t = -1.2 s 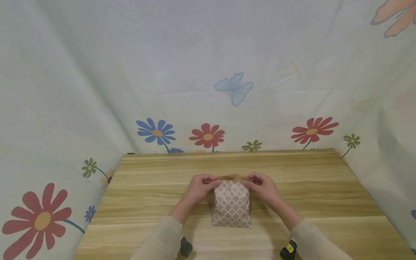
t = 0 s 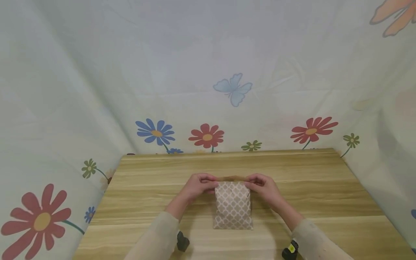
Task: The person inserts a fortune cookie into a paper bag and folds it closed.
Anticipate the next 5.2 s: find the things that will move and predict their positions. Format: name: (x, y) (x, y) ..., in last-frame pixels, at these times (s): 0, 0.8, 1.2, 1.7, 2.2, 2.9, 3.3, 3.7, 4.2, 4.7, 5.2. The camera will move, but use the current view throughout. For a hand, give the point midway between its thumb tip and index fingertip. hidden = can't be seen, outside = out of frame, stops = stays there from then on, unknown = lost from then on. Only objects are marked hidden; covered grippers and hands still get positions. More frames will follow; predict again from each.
right hand: (241, 181) (241, 182) (242, 183) (243, 183) (236, 180) (232, 184) (231, 184) (227, 186) (228, 187) (234, 186) (238, 186)

